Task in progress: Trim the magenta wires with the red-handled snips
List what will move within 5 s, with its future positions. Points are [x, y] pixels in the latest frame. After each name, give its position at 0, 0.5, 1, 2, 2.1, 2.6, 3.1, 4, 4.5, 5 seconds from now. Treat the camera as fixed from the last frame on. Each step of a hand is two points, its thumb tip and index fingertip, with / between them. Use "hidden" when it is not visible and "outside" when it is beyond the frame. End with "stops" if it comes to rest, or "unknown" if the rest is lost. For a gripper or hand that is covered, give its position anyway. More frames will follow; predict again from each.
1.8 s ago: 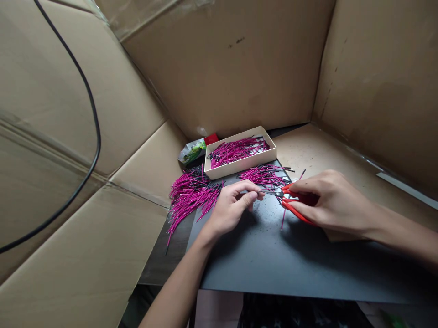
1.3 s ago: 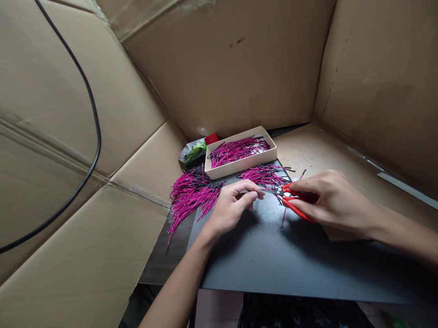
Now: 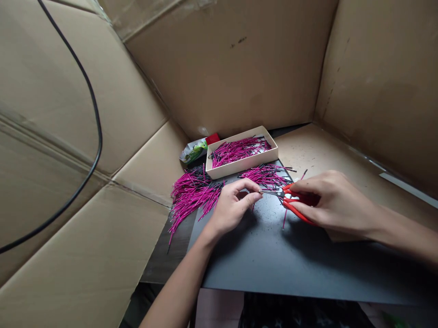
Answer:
red-handled snips: [291, 199] [290, 198] [291, 199] [290, 195] [291, 195] [293, 190] [294, 190] [293, 190] [292, 191] [292, 194]
bunch of magenta wires: [263, 191] [261, 192] [262, 191] [207, 175] hidden hidden hidden hidden hidden hidden
bunch of magenta wires: hidden hidden hidden hidden hidden [262, 176] [251, 180] [251, 186] [249, 184] [256, 188]
left hand: [264, 195]/[261, 196] [263, 196]/[260, 196] [263, 196]/[260, 197] [222, 182]/[220, 178] [228, 181]/[227, 180] [268, 190]/[270, 187] [253, 180]/[257, 179] [250, 188]/[254, 189] [253, 188]/[253, 184] [260, 191]/[259, 191]
right hand: [292, 201]/[285, 197] [291, 201]/[283, 197] [292, 202]/[283, 197] [290, 198]/[291, 201] [291, 197]/[293, 202] [292, 192]/[290, 191] [292, 192]/[294, 193] [292, 194]/[293, 196] [292, 193]/[291, 194] [292, 197]/[289, 197]

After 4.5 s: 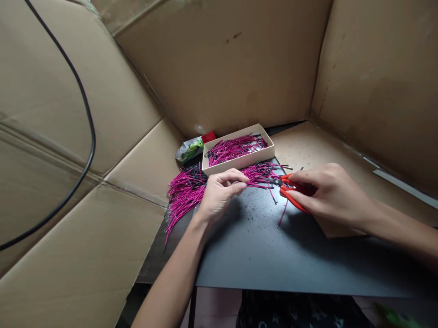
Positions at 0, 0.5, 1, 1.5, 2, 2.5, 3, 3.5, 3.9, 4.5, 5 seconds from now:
red-handled snips: [288, 189] [287, 192] [286, 197] [287, 197] [286, 198] [288, 196] [288, 195] [288, 195] [288, 196] [289, 196] [290, 187]
bunch of magenta wires: [245, 183] [252, 187] [259, 190] [259, 190] [259, 191] [260, 189] [260, 189] [261, 189] [262, 189] [262, 190] [203, 174]
left hand: [249, 186]/[249, 183] [256, 190]/[255, 189] [262, 195]/[267, 195] [262, 195]/[258, 191] [262, 194]/[257, 194] [262, 193]/[258, 194] [261, 194]/[259, 194] [261, 193]/[260, 194] [260, 193]/[262, 194] [259, 191]/[263, 194] [218, 179]/[219, 181]
right hand: [288, 191]/[287, 192] [287, 195]/[285, 195] [288, 201]/[282, 199] [288, 200]/[280, 197] [286, 201]/[281, 199] [287, 199]/[281, 197] [289, 198]/[281, 195] [290, 198]/[281, 195] [289, 198]/[282, 195] [289, 197]/[282, 196] [289, 190]/[287, 191]

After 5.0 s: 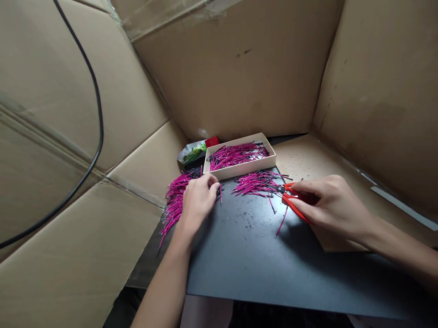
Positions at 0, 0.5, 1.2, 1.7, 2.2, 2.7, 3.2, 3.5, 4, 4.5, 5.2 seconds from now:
red-handled snips: [290, 198] [290, 200] [289, 200] [287, 204] stops
bunch of magenta wires: hidden [251, 183] [255, 192] [258, 195] [260, 196] stops
left hand: [219, 184]/[220, 186] [254, 191]/[253, 187] [254, 194]/[253, 195] [256, 197]/[260, 200] [258, 198]/[260, 202] [258, 199]/[262, 202] [258, 199]/[262, 202] [256, 199]/[260, 203] [258, 200]/[260, 206] [259, 201]/[262, 206] [260, 201]/[264, 208]
right hand: [289, 200]/[287, 201] [287, 201]/[291, 206] [290, 203]/[291, 209] [288, 208]/[284, 205] [287, 207]/[284, 206] [287, 206]/[286, 209] [287, 208]/[282, 207] [287, 208]/[283, 208] [287, 208]/[281, 204] stops

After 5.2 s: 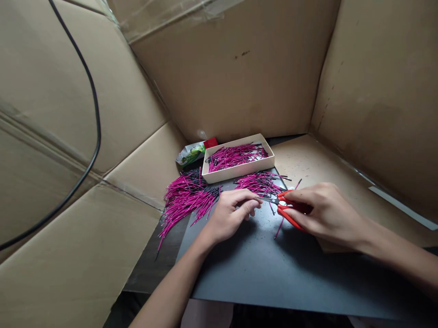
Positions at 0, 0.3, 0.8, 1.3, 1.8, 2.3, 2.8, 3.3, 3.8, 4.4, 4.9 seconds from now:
bunch of magenta wires: [260, 199] [259, 197] [260, 197] [260, 197] [260, 198] [261, 198] [260, 198] [260, 199] [259, 198] [253, 202] [255, 206]
right hand: [285, 209]/[280, 206] [286, 209]/[282, 209] [285, 209]/[280, 207] [285, 209]/[280, 207] [286, 209]/[280, 206] [285, 209]/[282, 206] [285, 209]/[280, 207] [285, 210]/[283, 210] [285, 209]/[289, 215] [284, 209]/[286, 213] [285, 209]/[282, 209]

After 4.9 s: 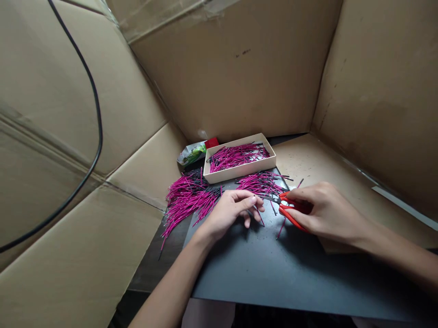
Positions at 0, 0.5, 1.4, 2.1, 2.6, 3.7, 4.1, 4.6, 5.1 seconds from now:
left hand: [262, 200]/[264, 208] [261, 198]/[264, 206] [264, 208]/[265, 208] stops

